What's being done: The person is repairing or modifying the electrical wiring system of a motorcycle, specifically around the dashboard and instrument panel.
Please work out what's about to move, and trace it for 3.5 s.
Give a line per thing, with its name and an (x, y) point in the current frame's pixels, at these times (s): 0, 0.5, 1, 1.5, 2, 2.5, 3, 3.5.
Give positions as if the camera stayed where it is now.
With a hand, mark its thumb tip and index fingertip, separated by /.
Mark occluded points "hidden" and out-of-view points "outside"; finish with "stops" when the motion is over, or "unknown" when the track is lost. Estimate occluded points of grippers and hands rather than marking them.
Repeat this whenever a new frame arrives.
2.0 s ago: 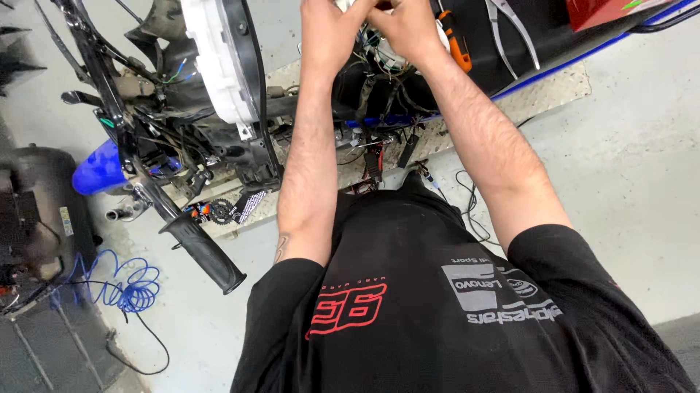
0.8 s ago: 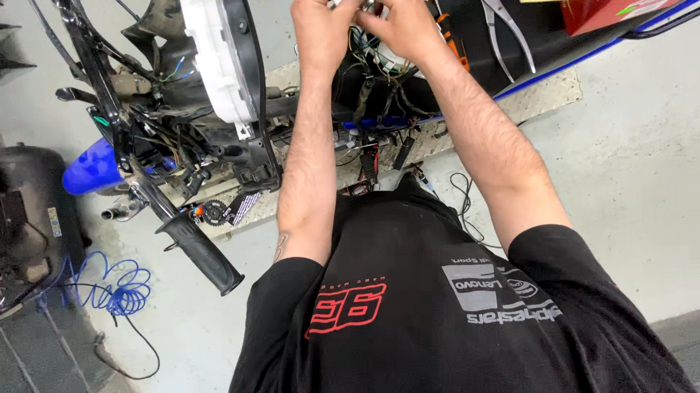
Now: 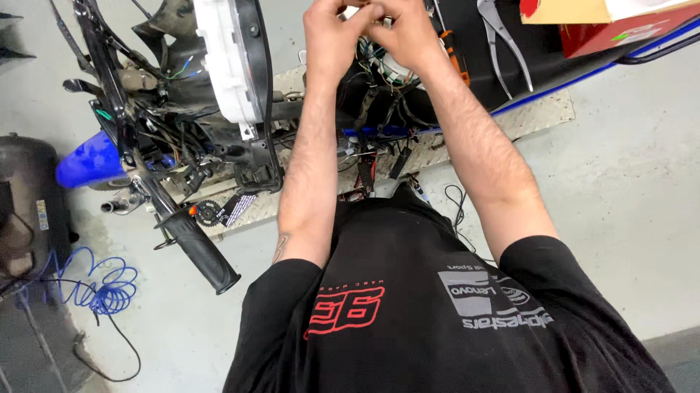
orange and black screwdriver: hidden (352, 1) (398, 0) (387, 12) (388, 16) outside outside outside
left hand: (375, 7)/(372, 2) (380, 9)/outside (358, 28)/(358, 26) (362, 44)/(365, 32) (363, 38)/(362, 39) (361, 43)/(356, 39) (363, 31)/(353, 36) (358, 37)/(357, 35)
right hand: (363, 22)/(360, 11) (372, 20)/(368, 16) outside/(383, 7) (379, 28)/(379, 16) (380, 24)/(380, 21) (382, 26)/(381, 21) (393, 25)/(391, 14) (392, 24)/(390, 16)

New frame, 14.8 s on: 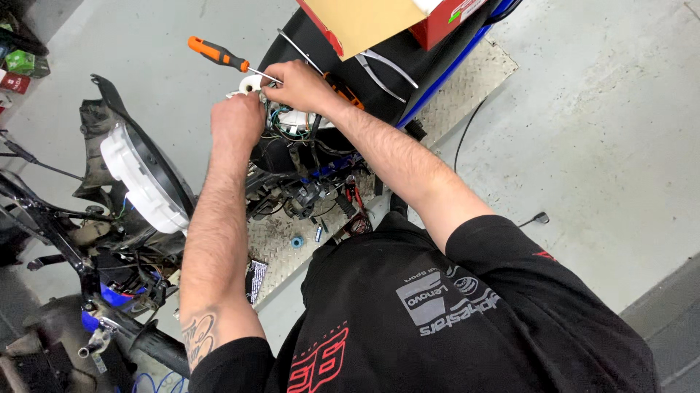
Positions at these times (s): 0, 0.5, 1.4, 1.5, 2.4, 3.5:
orange and black screwdriver: (235, 62) (235, 62) (235, 61) (235, 62) (258, 78) (259, 87)
left hand: (256, 104)/(253, 109) (258, 102)/(253, 109) (259, 98)/(251, 108) (255, 94)/(247, 102) (237, 108)/(240, 117) (253, 110)/(251, 113)
right hand: (266, 90)/(266, 90) (265, 90)/(265, 89) (266, 89)/(266, 89) (265, 88)/(268, 90) (249, 93)/(258, 92) (254, 101)/(251, 96)

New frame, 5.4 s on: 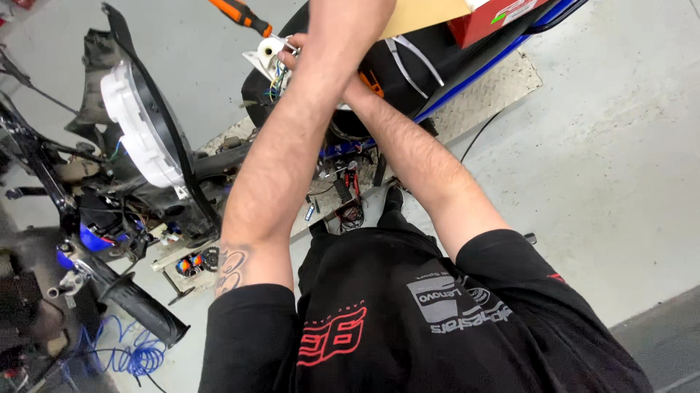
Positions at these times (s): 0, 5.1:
white instrument cluster with wires: (278, 68) (290, 101)
left hand: outside (259, 56)/(245, 61)
right hand: (281, 56)/(288, 48) (269, 67)/(284, 74)

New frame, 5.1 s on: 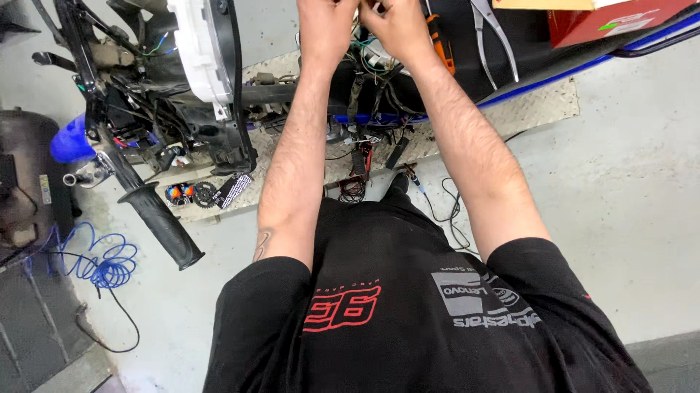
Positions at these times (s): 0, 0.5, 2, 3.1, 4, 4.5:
left hand: outside outside/(340, 0) outside outside unknown

